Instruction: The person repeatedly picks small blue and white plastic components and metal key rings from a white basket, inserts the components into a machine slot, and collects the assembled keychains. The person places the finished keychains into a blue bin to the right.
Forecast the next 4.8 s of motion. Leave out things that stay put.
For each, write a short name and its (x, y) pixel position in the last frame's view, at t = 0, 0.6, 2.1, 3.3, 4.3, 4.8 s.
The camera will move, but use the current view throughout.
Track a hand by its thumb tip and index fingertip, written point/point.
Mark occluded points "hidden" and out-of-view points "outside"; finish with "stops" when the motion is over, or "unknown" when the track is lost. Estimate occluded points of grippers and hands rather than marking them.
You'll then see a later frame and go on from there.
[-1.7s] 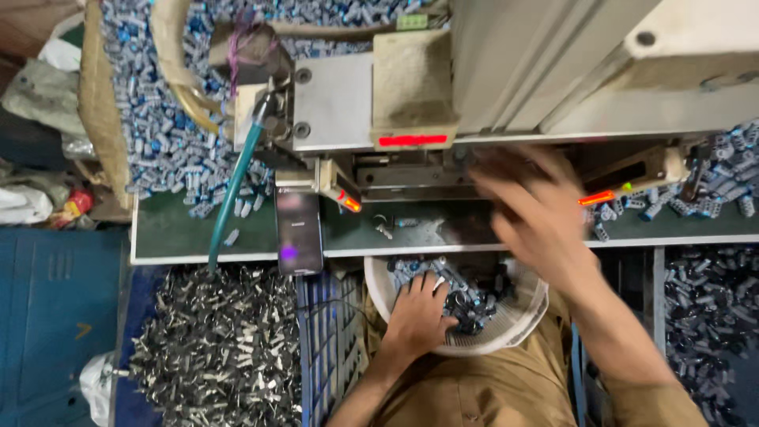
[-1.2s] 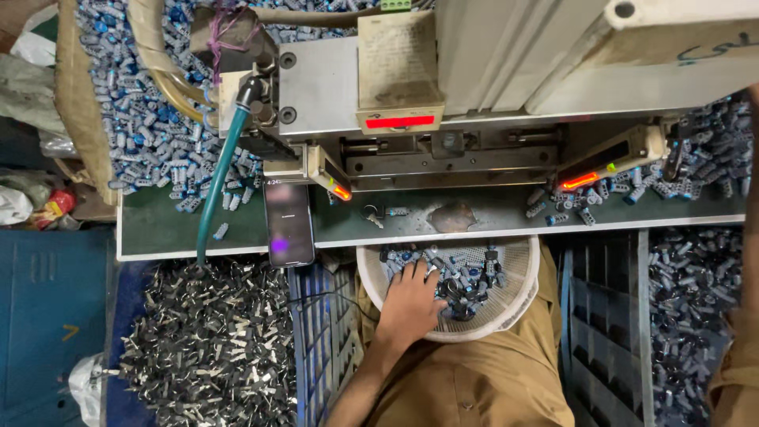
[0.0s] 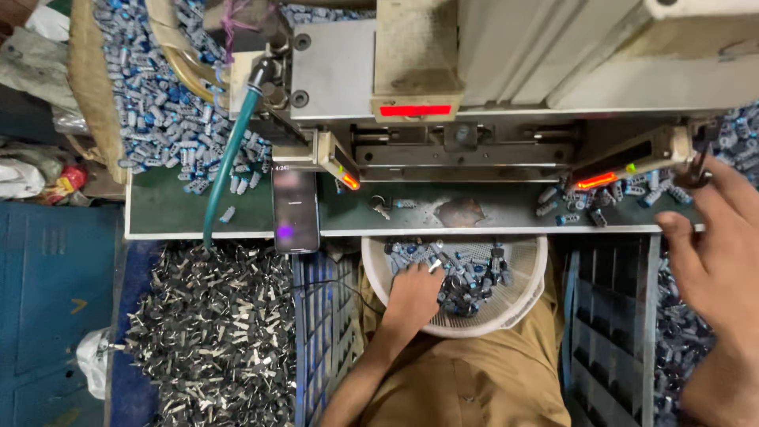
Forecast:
grey and blue lock cylinder: hidden hidden hidden hidden (444, 276) (482, 248)
bunch of black-headed keys: (434, 267) (425, 285) (428, 279) (415, 277) (414, 288) hidden
left hand: (430, 295)/(437, 281) (437, 283)/(430, 282) (429, 278)/(438, 277) (430, 274)/(431, 285) (434, 287)/(429, 279) (386, 308)/(396, 289)
right hand: (685, 204)/(701, 179) (624, 239)/(627, 211) (490, 140)/(486, 127) (683, 200)/(688, 190) (450, 283)/(457, 267) (482, 252)/(494, 233)

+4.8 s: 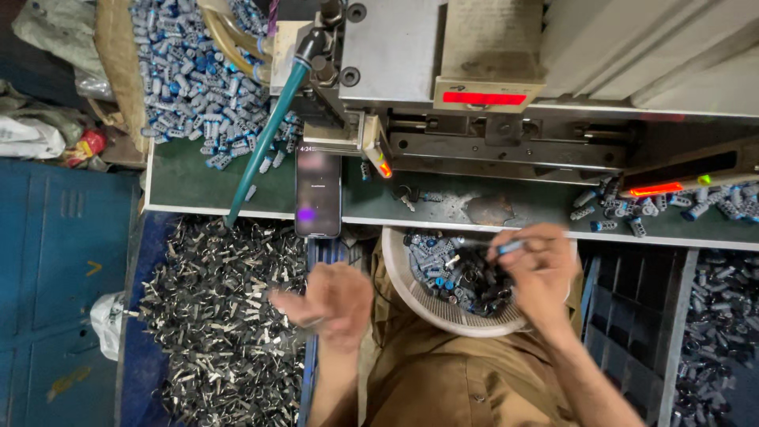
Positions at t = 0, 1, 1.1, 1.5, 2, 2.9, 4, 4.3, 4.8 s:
grey and blue lock cylinder: (510, 248) (511, 131) (511, 131) (511, 131) (511, 131) hidden hidden hidden hidden
grey and blue lock cylinder: hidden hidden hidden hidden hidden hidden (482, 280) (478, 278) (498, 136)
left hand: (405, 302)/(416, 283) (437, 272)/(444, 250) (440, 275)/(446, 258) (452, 299)/(453, 281) (459, 304)/(472, 280) (463, 287)/(463, 277) (471, 284)/(465, 276) (464, 295)/(468, 282) (464, 294)/(454, 268)
right hand: (508, 251)/(523, 233) (520, 251)/(501, 234) (550, 284)/(537, 256) (721, 217)/(716, 216) (589, 269)/(591, 259) (509, 279)/(505, 266) (483, 282)/(495, 270) (480, 279)/(494, 269) (523, 152)/(519, 140)

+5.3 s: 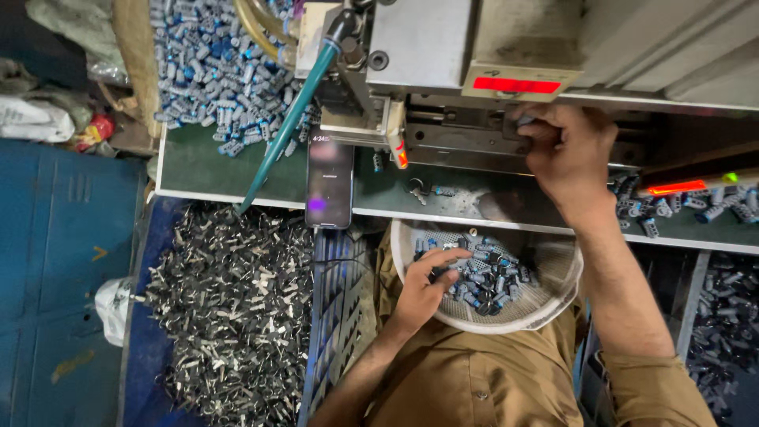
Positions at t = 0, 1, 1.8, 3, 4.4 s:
grey and blue lock cylinder: hidden hidden hidden (531, 145) (535, 117)
bunch of black-headed keys: (440, 273) (448, 278) (446, 270) (280, 312) hidden
left hand: (458, 275)/(469, 254) (467, 282)/(464, 276) (468, 274)/(464, 266) (285, 308)/(281, 297) (461, 271)/(470, 256)
right hand: (539, 127)/(525, 108) (589, 248)/(600, 234) (576, 271)/(594, 255) (536, 151)/(547, 142) (756, 179)/outside

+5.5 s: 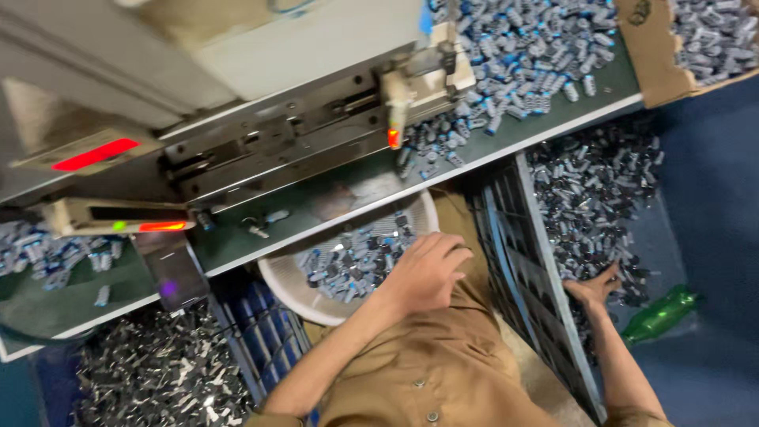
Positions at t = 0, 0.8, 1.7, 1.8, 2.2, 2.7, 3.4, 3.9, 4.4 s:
large handful of lock cylinders with keys: hidden (624, 191) (613, 176) (612, 178) (601, 185) (599, 181) (659, 235) (465, 271) (362, 285)
left hand: (458, 278)/(467, 256) (589, 190)/(599, 153) (576, 172)/(577, 135) (576, 172)/(579, 135) (581, 173)/(587, 131) (575, 178)/(589, 135) (617, 232)/(661, 189) (430, 341)/(429, 269) (342, 312)/(320, 271)
right hand: (543, 266)/(634, 244) (591, 238)/(657, 204) (600, 204)/(657, 150) (595, 210)/(654, 160) (580, 214)/(623, 171) (576, 213)/(599, 182) (612, 256)/(666, 222) (488, 281)/(469, 253) (407, 299)/(399, 264)

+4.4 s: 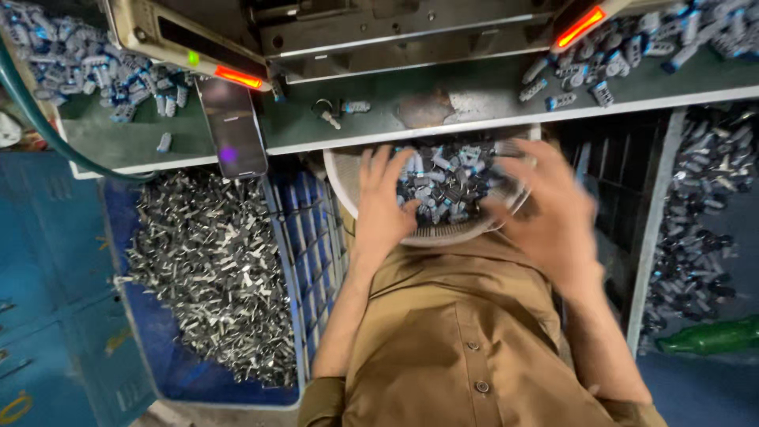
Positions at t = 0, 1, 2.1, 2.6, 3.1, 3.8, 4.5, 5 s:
handful of lock cylinders with keys: hidden hidden hidden (707, 229) (537, 201) hidden hidden hidden
left hand: (416, 207)/(408, 155) (428, 201)/(428, 159) (425, 193)/(417, 168) (413, 187)/(402, 165) (419, 202)/(405, 165) (421, 201)/(410, 146) (418, 203)/(413, 150) (415, 204)/(408, 152)
right hand: (504, 209)/(516, 166) (629, 165)/(638, 136) (593, 96)/(588, 115) (707, 189)/(719, 191) (554, 219)/(557, 181) (581, 220)/(574, 188) (613, 213)/(620, 208) (586, 217)/(583, 214)

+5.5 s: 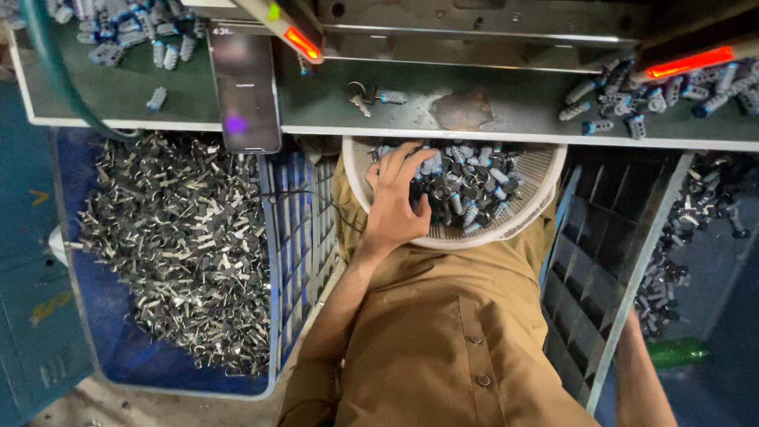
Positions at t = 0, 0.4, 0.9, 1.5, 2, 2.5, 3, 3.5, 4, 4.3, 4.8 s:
grey and blue lock cylinder: hidden hidden hidden hidden (456, 197) (464, 186) outside outside stops
black-headed keys on ring: hidden hidden hidden hidden (411, 206) (421, 201) (398, 201) (387, 207) (378, 208) (377, 212) (385, 198)
handful of lock cylinders with keys: hidden hidden (724, 282) (459, 192) hidden hidden hidden hidden hidden hidden hidden
left hand: (424, 200)/(432, 151) (426, 201)/(434, 156) (420, 211)/(425, 161) (426, 211)/(403, 155) (439, 200)/(437, 188) (441, 198)/(442, 187) (400, 196)/(417, 188) (408, 199)/(413, 213) (405, 197)/(408, 207) (401, 197)/(403, 208) (402, 191)/(411, 197)
right hand: (606, 263)/(589, 253) (616, 270)/(619, 256) (734, 302)/outside (464, 203)/(465, 194) (462, 201)/(462, 189) (461, 190)/(480, 173) (548, 16)/outside outside (570, 59)/(616, 28) (677, 95)/(706, 70) (654, 130)/(682, 106)

